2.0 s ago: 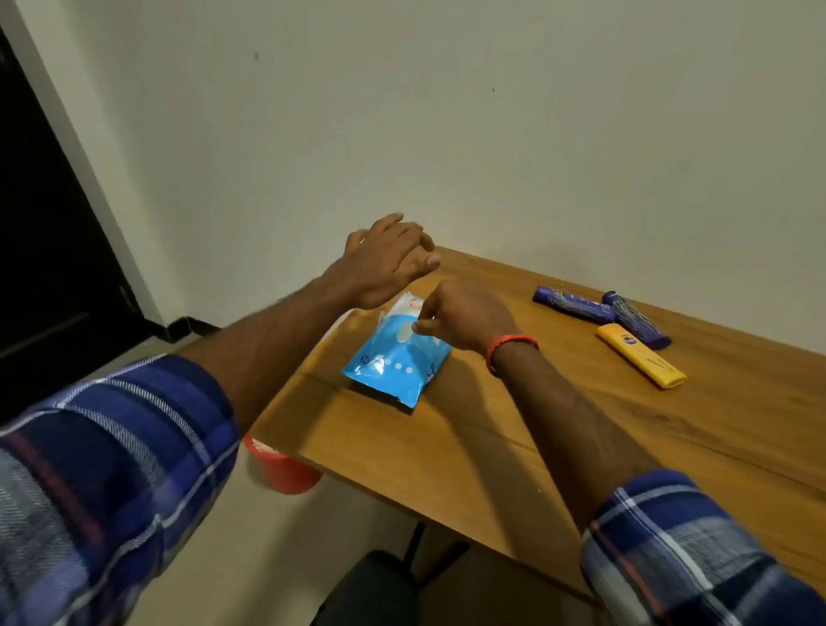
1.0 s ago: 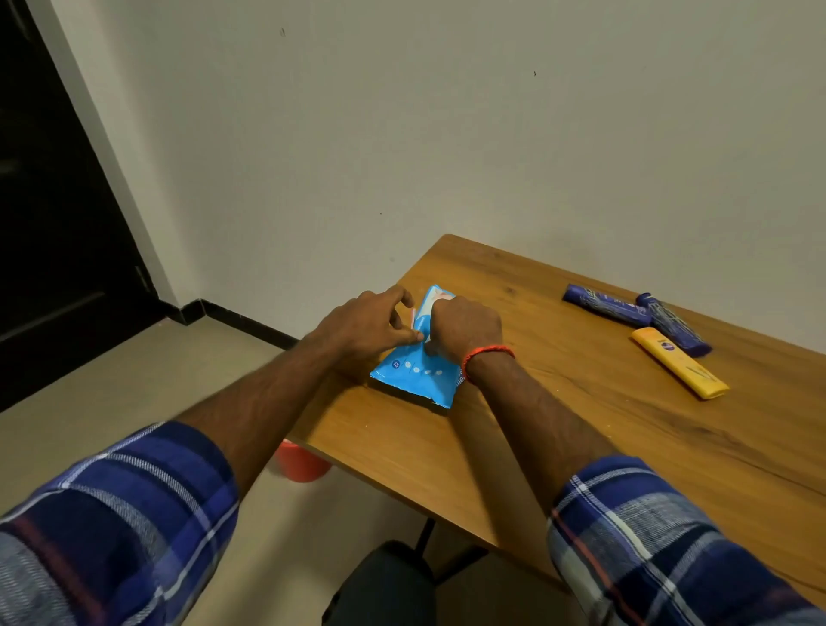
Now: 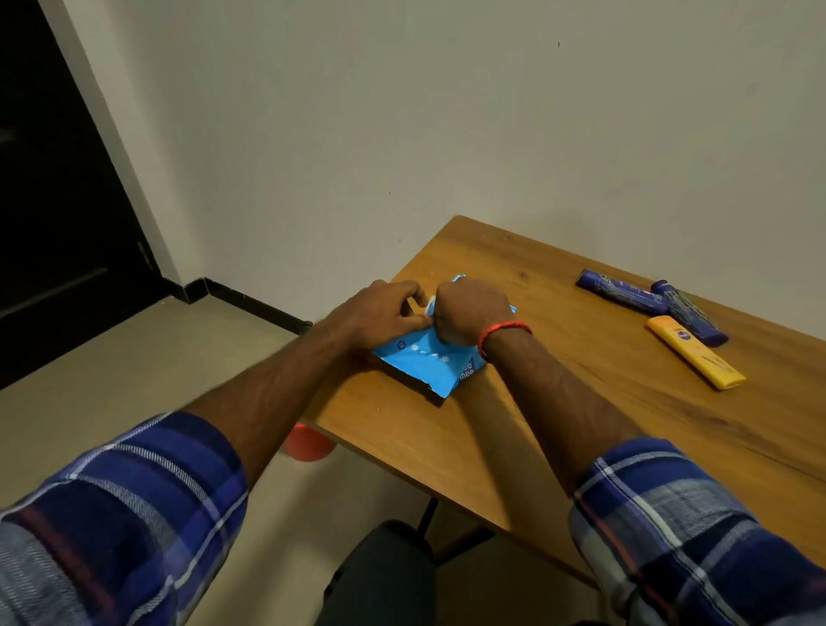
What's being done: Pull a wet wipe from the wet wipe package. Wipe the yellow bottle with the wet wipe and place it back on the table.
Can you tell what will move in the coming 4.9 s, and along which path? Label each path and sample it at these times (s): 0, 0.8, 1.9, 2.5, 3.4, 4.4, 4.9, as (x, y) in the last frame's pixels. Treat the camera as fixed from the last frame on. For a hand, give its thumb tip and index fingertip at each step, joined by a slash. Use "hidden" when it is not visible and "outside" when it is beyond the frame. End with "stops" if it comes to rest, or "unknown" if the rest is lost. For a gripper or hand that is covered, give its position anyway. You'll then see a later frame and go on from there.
white wet wipe: hidden (452, 312) (472, 290) (557, 297) (694, 374) outside outside
left hand: (433, 321)/(423, 304) (431, 317)/(428, 293) (431, 337)/(428, 301) (543, 271)/(530, 267) (740, 323)/(695, 309) (704, 336)/(678, 335) (676, 356)/(678, 304)
right hand: (440, 321)/(445, 302) (459, 298)/(458, 296) (499, 229)/(501, 238) (632, 150)/(623, 177) (747, 335)/(717, 331) outside outside

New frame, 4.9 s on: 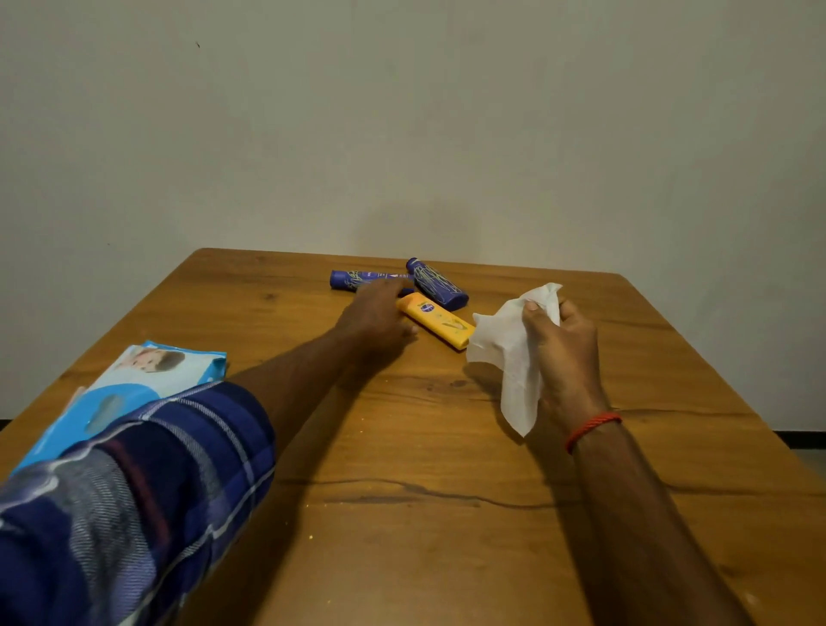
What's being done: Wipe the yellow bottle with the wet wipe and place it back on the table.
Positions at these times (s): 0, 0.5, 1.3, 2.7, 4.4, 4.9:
white wet wipe: (514, 351) (506, 356) (503, 362) (261, 387) hidden hidden
yellow Vaseline bottle: (438, 321) (441, 325) (431, 354) (246, 336) hidden hidden
left hand: (418, 332)/(409, 281) (424, 335)/(420, 297) (409, 354)/(405, 317) (256, 328)/(292, 305) unknown
right hand: (531, 300)/(531, 293) (520, 304)/(525, 294) (523, 299)/(525, 285) (236, 485)/(250, 400) unknown

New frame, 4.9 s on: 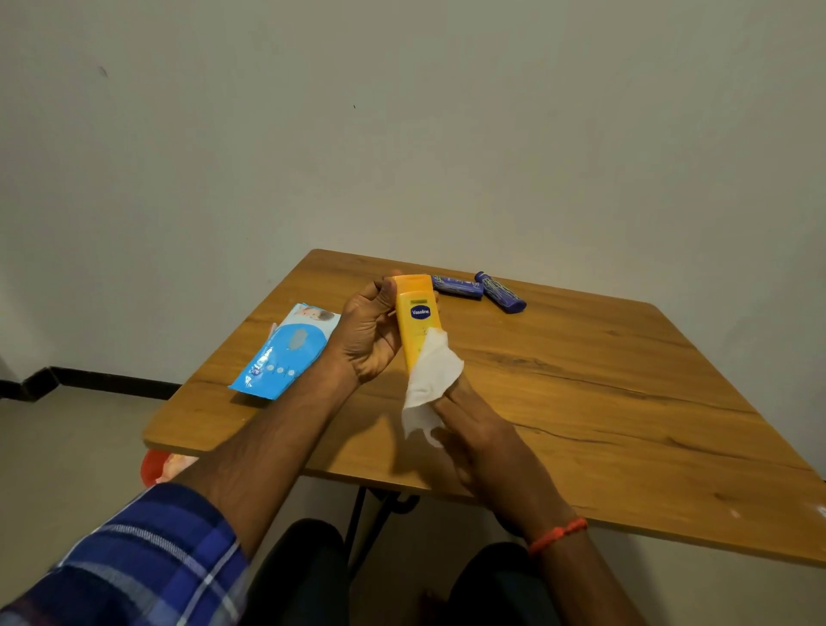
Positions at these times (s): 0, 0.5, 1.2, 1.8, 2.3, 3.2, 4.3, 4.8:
white wet wipe: hidden (452, 392) (457, 352) (469, 383) (469, 345) (477, 348) (477, 326) (415, 376)
yellow Vaseline bottle: hidden (431, 330) (439, 341) (445, 350) (443, 360) (467, 402) (460, 371) (418, 350)

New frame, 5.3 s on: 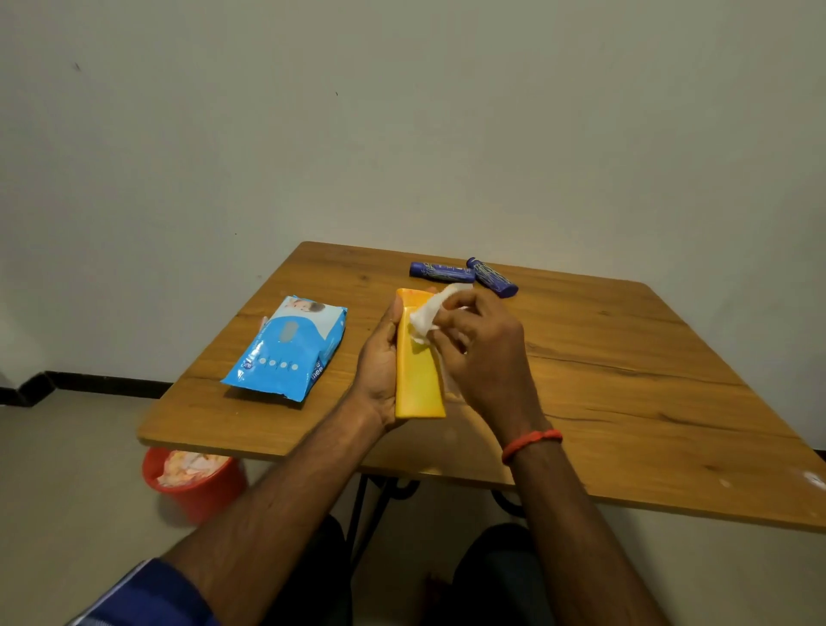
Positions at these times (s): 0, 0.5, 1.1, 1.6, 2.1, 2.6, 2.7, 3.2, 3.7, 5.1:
white wet wipe: (432, 312) (395, 338) (422, 313) (416, 417) (421, 327) (432, 391) (430, 389) (433, 377) (429, 356) (452, 344)
yellow Vaseline bottle: (418, 355) (403, 360) (429, 374) (400, 349) (430, 372) (389, 349) (391, 348) (389, 347) (387, 344) (433, 391)
left hand: (401, 301)/(448, 313) (362, 299)/(433, 305) (425, 310)/(459, 321) (372, 299)/(432, 319) (411, 306)/(444, 316) (354, 304)/(409, 318) (355, 310)/(405, 324) (359, 311)/(391, 336) (363, 311)/(393, 335) (443, 338)/(448, 346)
right hand: (434, 336)/(438, 321) (396, 364)/(385, 348) (426, 292)/(425, 281) (417, 395)/(413, 387) (411, 294)/(418, 286) (427, 368)/(422, 346) (427, 373)/(427, 352) (421, 363)/(428, 349) (416, 361)/(418, 342) (445, 308)/(451, 302)

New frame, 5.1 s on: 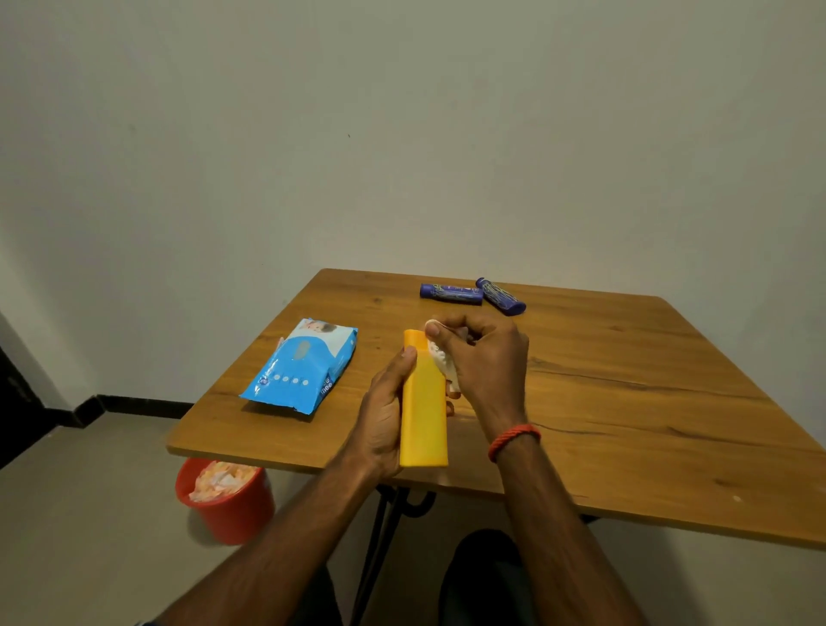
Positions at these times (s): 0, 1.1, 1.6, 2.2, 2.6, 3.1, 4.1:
white wet wipe: (441, 355) (432, 328) (426, 347) (440, 371) (413, 402) (422, 386) (418, 307)
yellow Vaseline bottle: (423, 399) (418, 366) (427, 371) (433, 398) (409, 382) (407, 377) (382, 269)
left hand: (426, 347)/(442, 358) (451, 381)/(425, 335) (458, 387)/(427, 346) (405, 335)/(431, 343) (375, 333)/(407, 329) (375, 327)/(410, 339) (382, 246)/(374, 244)
right hand: (433, 321)/(439, 316) (425, 361)/(423, 345) (425, 350)/(425, 335) (434, 345)/(434, 334) (412, 414)/(397, 397) (418, 379)/(413, 363) (416, 283)/(414, 278)

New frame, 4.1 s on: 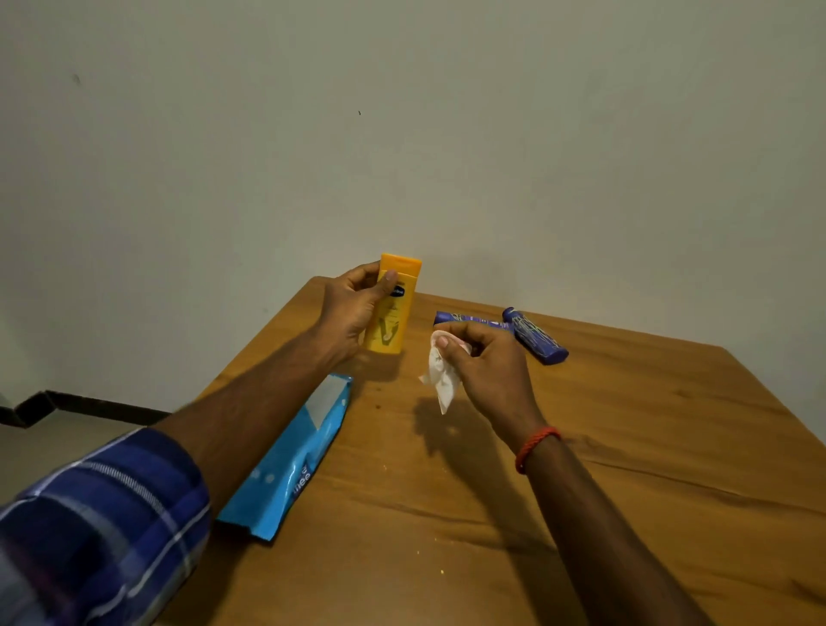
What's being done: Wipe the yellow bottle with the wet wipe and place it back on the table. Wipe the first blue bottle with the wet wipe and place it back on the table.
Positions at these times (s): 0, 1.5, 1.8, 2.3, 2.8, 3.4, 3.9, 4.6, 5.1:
white wet wipe: (441, 370) (440, 333) (458, 320) (492, 296) (523, 324) (541, 337) (489, 396) (384, 547) (405, 449)
yellow Vaseline bottle: (392, 305) (399, 261) stops
dark blue Nivea bottle: (471, 321) (471, 321) (471, 321) (471, 321) (479, 329) (477, 354) (410, 452) (376, 478) (379, 519)
left hand: (395, 273)/(384, 266) (389, 263)/(382, 245) (387, 254)/(369, 241) (441, 330)/(439, 302) (445, 321)/(450, 306) (451, 298)/(464, 290) (408, 358)/(448, 335) (383, 376)/(428, 397) (386, 423)/(434, 422)
right hand: (442, 336)/(438, 327) (438, 312)/(436, 307) (453, 296)/(453, 297) (496, 273)/(498, 268) (526, 300)/(527, 294) (549, 306)/(548, 290) (499, 365)/(500, 317) (382, 591)/(374, 514) (394, 424)/(402, 377)

